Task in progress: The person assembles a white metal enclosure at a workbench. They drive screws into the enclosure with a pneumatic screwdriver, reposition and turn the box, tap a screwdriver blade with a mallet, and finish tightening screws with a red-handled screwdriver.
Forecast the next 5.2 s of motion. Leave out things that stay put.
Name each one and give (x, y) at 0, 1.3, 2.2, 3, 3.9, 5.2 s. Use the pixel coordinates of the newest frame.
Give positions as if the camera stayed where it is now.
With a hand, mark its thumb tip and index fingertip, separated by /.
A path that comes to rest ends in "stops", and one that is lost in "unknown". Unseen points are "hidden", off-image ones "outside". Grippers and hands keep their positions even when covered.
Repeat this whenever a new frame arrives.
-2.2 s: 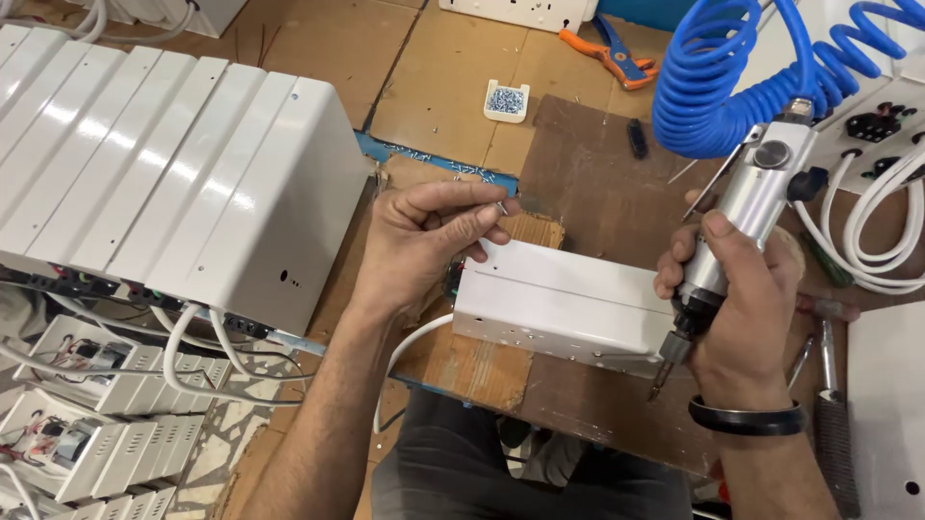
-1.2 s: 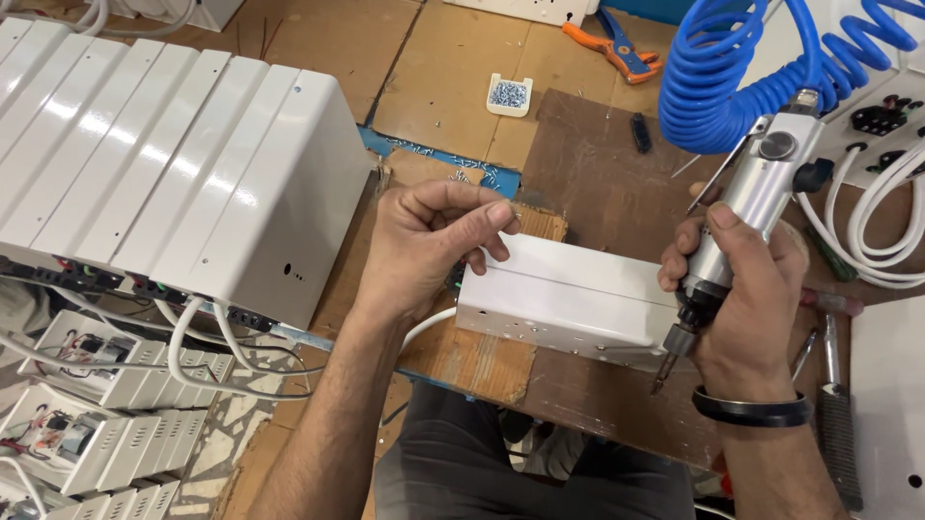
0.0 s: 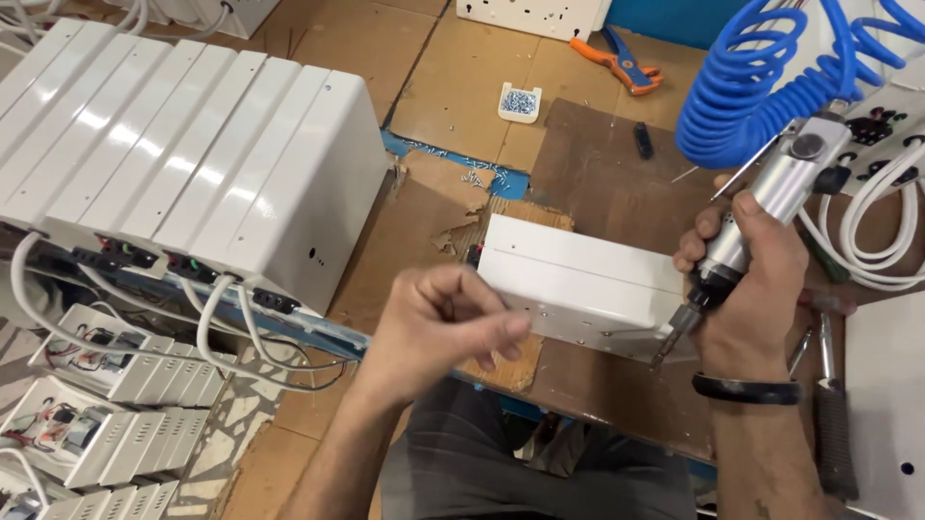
silver pneumatic screwdriver with blue coiled hose: (763, 212) (684, 130) (600, 99) (599, 117) (600, 117) (609, 123)
single small silver screw: hidden (523, 257) (514, 239) (515, 236) (520, 239) (525, 242)
left hand: (515, 321)/(495, 329) (531, 256)/(500, 206) (523, 239)/(476, 195) (524, 240)/(474, 189) (526, 243)/(488, 195) (527, 253)/(525, 237)
right hand: (753, 202)/(730, 203) (626, 100)/(631, 89) (532, 130)/(533, 93) (524, 152)/(542, 110) (521, 152)/(534, 92) (530, 151)/(535, 96)

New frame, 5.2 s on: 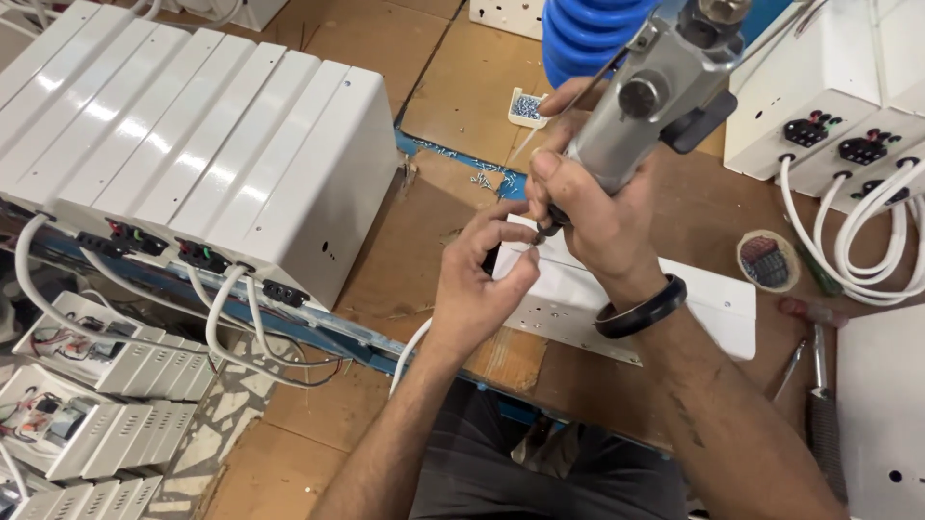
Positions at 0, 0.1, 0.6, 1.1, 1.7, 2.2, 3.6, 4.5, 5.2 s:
silver pneumatic screwdriver with blue coiled hose: (622, 133) (616, 135) (613, 139) (570, 154) (591, 136) (587, 155) (634, 129) (635, 152) (667, 45)
left hand: (535, 255)/(533, 239) (535, 256)/(532, 238) (531, 254)/(531, 241) (521, 258)/(524, 243) (535, 245)/(533, 231) (536, 251)/(533, 231) (534, 244)/(534, 232) (531, 247)/(531, 234) (636, 153)/(662, 76)
right hand: (546, 156)/(552, 105) (537, 161)/(546, 110) (539, 167)/(549, 116) (504, 190)/(504, 169) (524, 166)/(526, 120) (515, 180)/(523, 134) (561, 162)/(565, 110) (558, 183)/(565, 137) (536, 162)/(565, 104)

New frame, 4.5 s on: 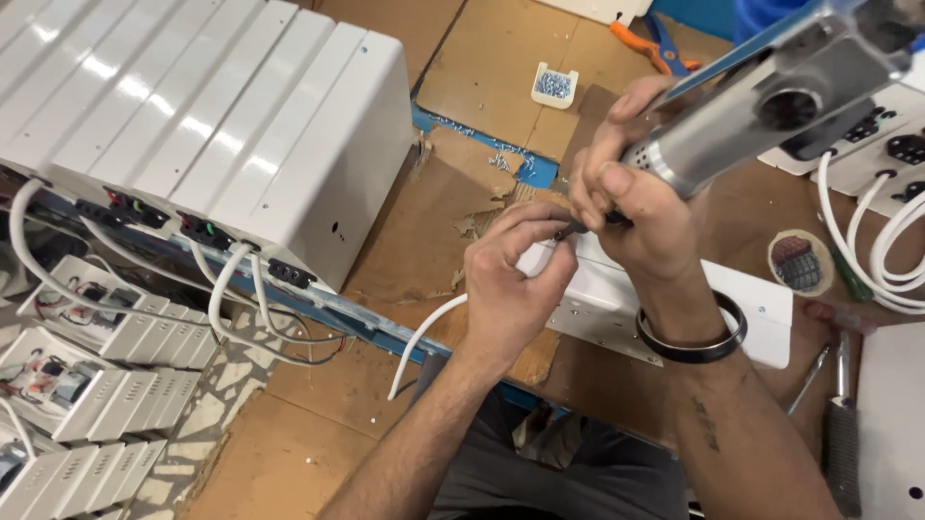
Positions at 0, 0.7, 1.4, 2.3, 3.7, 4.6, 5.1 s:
silver pneumatic screwdriver with blue coiled hose: (708, 142) (750, 15) (707, 103) (890, 118) (811, 225) (789, 206) (783, 205)
left hand: (567, 240)/(568, 225) (717, 144)/(769, 51) (590, 230)/(588, 179) (599, 265)/(598, 230) (649, 206)/(653, 184) (823, 378)/(867, 351) (786, 345)/(794, 337)
right hand: (612, 173)/(623, 120) (580, 145)/(618, 80) (613, 148)/(627, 85) (802, 120)/(822, 54) (813, 213)/(784, 182) (797, 183)/(762, 168) (790, 185)/(752, 167)

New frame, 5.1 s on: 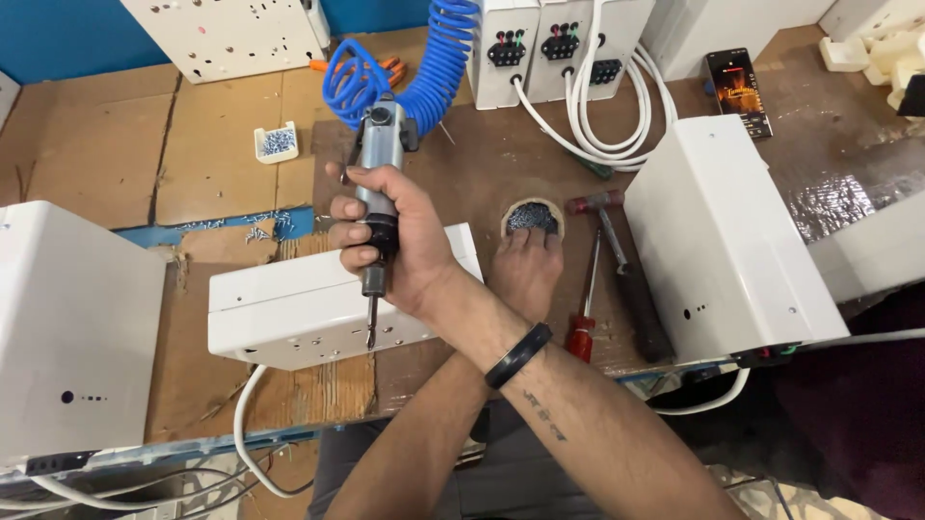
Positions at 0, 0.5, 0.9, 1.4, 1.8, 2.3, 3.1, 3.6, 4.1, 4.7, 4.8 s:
silver pneumatic screwdriver with blue coiled hose: (379, 185) (371, 187) (344, 199) (356, 206) (351, 196) (354, 203) (360, 198) (364, 196) (329, 227) stops
tape roll holding screws: (532, 222) (528, 190) (522, 198) (544, 208) (548, 205) (552, 204) (557, 203) (548, 215) stops
left hand: (545, 258)/(547, 248) (544, 218)/(543, 206) (567, 225)/(559, 211) (587, 218)/(596, 215) (589, 202)/(597, 206) (568, 191)/(575, 203) (540, 179)/(555, 187) (603, 240)/(612, 254) (252, 480)/outside (182, 371)/(176, 376) (183, 371)/(175, 378)
right hand: (360, 172)/(334, 170) (352, 175)/(329, 176) (322, 186)/(300, 195) (334, 184)/(313, 193) (327, 176)/(311, 183) (330, 184)/(312, 193) (338, 178)/(316, 186) (342, 175)/(320, 183) (312, 204)/(294, 214) (318, 197)/(291, 211) (318, 197)/(291, 211)

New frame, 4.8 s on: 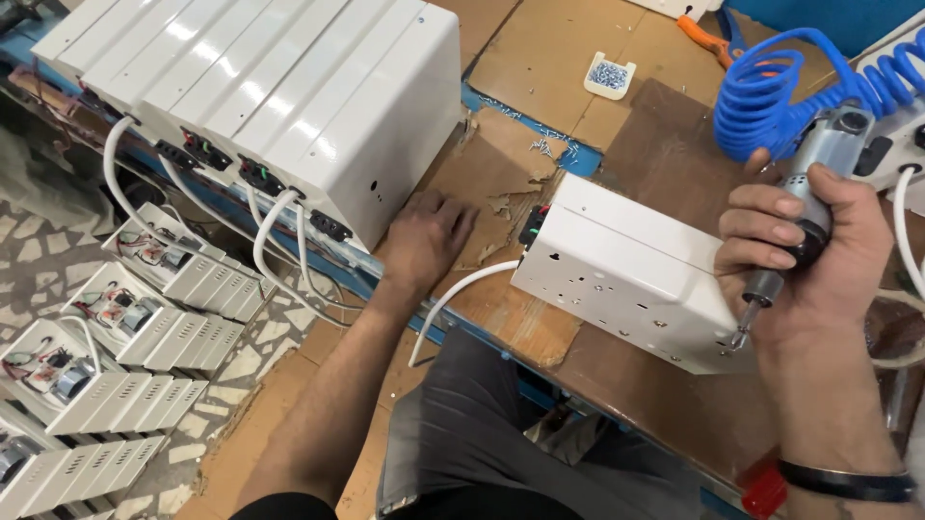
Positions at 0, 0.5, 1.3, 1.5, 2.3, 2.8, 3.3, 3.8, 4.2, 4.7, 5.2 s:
handful of small silver screws: hidden (442, 234) (442, 234) (442, 234) (442, 234) (442, 234) (442, 234) (442, 234) (446, 237) (469, 267) (492, 297)
left hand: (470, 212)/(458, 213) (399, 216)/(416, 196) (470, 220)/(456, 215) (478, 204)/(461, 210) (465, 162)/(452, 201) (677, 380)/(649, 404) (702, 402)/(689, 392) (462, 276)/(460, 286) (460, 257)/(433, 221) (440, 261)/(456, 244) (447, 239)/(463, 228)
right hand: (827, 168)/(766, 161) (825, 168)/(765, 164) (828, 166)/(770, 167) (832, 168)/(771, 165) (820, 171)/(772, 167) (816, 167)/(766, 158) (826, 169)/(776, 160) (827, 171)/(779, 170) (825, 176)/(773, 176) stops

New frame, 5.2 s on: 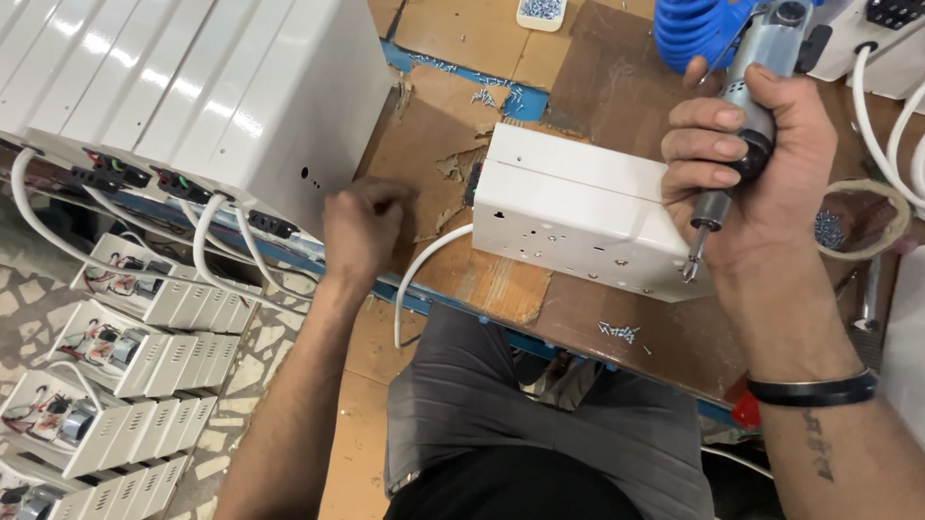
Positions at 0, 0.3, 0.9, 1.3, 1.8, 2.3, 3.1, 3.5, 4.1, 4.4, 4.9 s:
handful of small silver screws: (454, 262) (471, 278) stops
left hand: (392, 207)/(406, 193) (437, 246)/(449, 229) (387, 216)/(392, 189) (398, 243)/(400, 221) (398, 212)/(403, 199) (435, 253)/(438, 238) (399, 221)/(408, 194) (395, 219)/(406, 206) (404, 217)/(403, 208) (409, 204)/(405, 197) (474, 275)/(478, 269)
right hand: (763, 69)/(711, 79) (768, 65)/(717, 84) (770, 66)/(717, 89) (770, 68)/(721, 88) (770, 68)/(717, 78) (763, 65)/(711, 86) (784, 69)/(728, 87) (774, 65)/(727, 85) stops

